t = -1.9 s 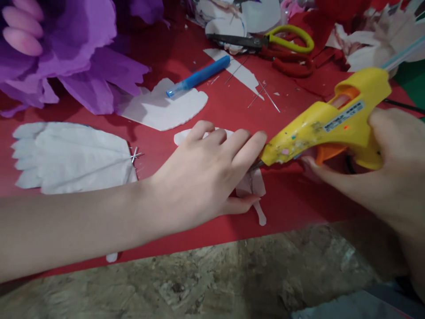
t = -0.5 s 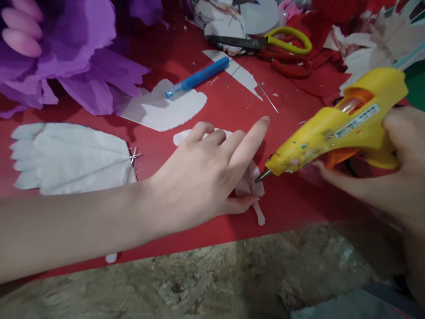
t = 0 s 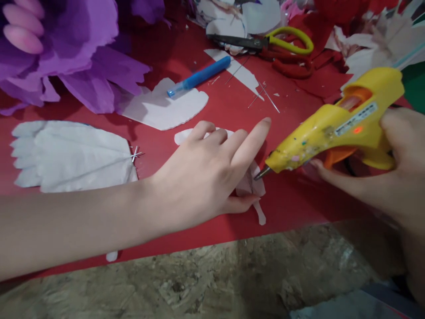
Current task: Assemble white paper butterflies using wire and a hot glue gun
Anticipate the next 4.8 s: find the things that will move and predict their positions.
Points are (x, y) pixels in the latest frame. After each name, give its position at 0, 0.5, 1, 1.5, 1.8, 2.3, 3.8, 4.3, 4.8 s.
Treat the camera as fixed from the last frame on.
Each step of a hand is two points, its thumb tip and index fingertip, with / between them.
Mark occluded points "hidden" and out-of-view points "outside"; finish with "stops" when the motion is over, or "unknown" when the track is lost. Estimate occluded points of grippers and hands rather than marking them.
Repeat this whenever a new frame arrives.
yellow hot glue gun: (349, 124) (348, 114) (347, 127) (368, 100) (369, 87) (342, 100) (350, 104) stops
left hand: (252, 183)/(264, 129) (249, 182)/(262, 126) (251, 183)/(265, 131) (255, 189)/(263, 125) (259, 195)/(266, 130) (264, 119)/(250, 169) (238, 253)/(259, 198) (240, 253)/(261, 199) (243, 252)/(246, 175)
right hand: (309, 157)/(346, 141) (303, 149)/(337, 125) (310, 159)/(347, 142) (321, 136)/(360, 122) (330, 117)/(355, 117) (322, 118)/(353, 109) (285, 181)/(256, 171) (280, 174)/(252, 155) (280, 180)/(249, 165)

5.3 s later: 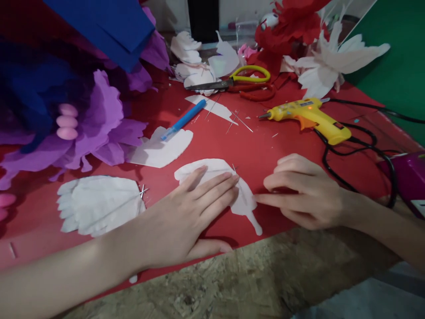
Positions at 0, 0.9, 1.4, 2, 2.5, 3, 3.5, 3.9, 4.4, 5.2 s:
white paper wing with wires: (224, 184) (224, 184) (220, 185) (216, 186) (213, 170) (206, 166) (206, 205) (198, 209) (194, 197) (191, 180)
left hand: (237, 255)/(237, 195) (236, 258)/(252, 216) (233, 246)/(249, 206) (205, 169)/(190, 185) (200, 162)/(180, 182) (197, 162)/(186, 184) (206, 174)/(208, 180) (204, 173)/(205, 179) (200, 169)/(201, 169) (190, 148)/(187, 152)
right hand: (276, 205)/(257, 206) (242, 161)/(236, 161) (221, 161)/(220, 164) (211, 158)/(213, 154) (216, 149)/(218, 152) (213, 152)/(220, 161) (203, 189)/(216, 194) (206, 187)/(221, 194) (204, 181)/(234, 189) (224, 163)/(244, 176)

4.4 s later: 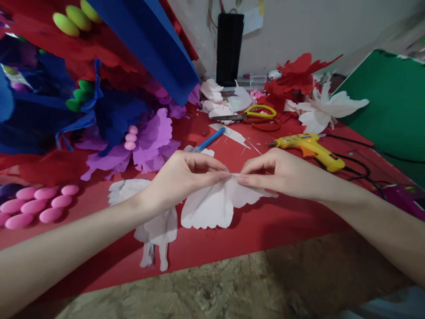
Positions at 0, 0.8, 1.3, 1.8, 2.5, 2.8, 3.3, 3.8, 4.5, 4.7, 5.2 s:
white paper wing with wires: (222, 198) (220, 186) (215, 196) (210, 207) (222, 207) (217, 210) (219, 193) (163, 224) stops
white paper butterfly wing: (199, 152) (199, 152) (199, 152) (199, 152) (199, 152) (199, 152) (199, 152) (199, 152) (173, 164) (186, 157) (224, 159)
left hand: (230, 178)/(230, 178) (224, 163)/(220, 165) unknown
right hand: (233, 186)/(251, 196) (246, 175)/(258, 188) unknown

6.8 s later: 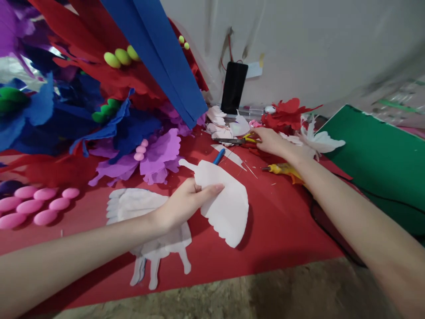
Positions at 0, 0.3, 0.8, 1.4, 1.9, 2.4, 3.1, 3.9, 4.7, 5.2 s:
white paper butterfly wing: (222, 199) (221, 193) (210, 170) (208, 164) (203, 160) (201, 157) (208, 173) (188, 149) (218, 215) (275, 134)
scissors with yellow and red handles: (244, 141) (244, 141) (244, 141) (244, 141) (244, 141) (244, 141) (251, 136) (263, 154) (275, 129) (389, 84)
red paper wing: hidden hidden hidden hidden hidden hidden hidden (294, 237) (293, 178) (292, 153)
left hand: (227, 185)/(224, 204) (224, 180)/(221, 202) (209, 160)/(199, 185) (205, 152)/(206, 172) (204, 150)/(200, 173) (202, 146)/(203, 164) (211, 162)/(211, 181) (196, 137)/(198, 150) (232, 205)/(245, 206) (277, 129)/(286, 134)

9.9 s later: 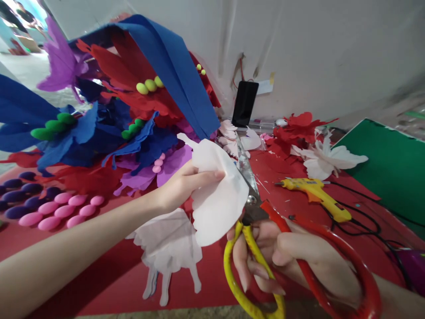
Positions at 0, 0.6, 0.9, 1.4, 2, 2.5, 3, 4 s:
white paper butterfly wing: (218, 190) (222, 191) (231, 196) (230, 198) (244, 206) (280, 184) (239, 205) (243, 209)
white paper butterfly wing: hidden hidden hidden hidden (229, 186) (230, 195) (225, 188) (221, 184)
scissors with yellow and red handles: (252, 207) (295, 163) (280, 144) (268, 150) (272, 152) stops
left hand: (228, 180)/(219, 193) (230, 184)/(223, 196) (236, 188)/(233, 189) (238, 191)/(233, 187) (228, 187)/(228, 183) (217, 183)/(221, 170) (206, 185)/(229, 177) (225, 203)/(232, 200)
right hand: (268, 255)/(244, 270) (289, 158)/(275, 188) (277, 152)/(280, 146) (260, 149)/(260, 146) (256, 204)/(255, 197) (295, 185)/(296, 188) (249, 221)/(247, 226) (237, 160)/(234, 153)

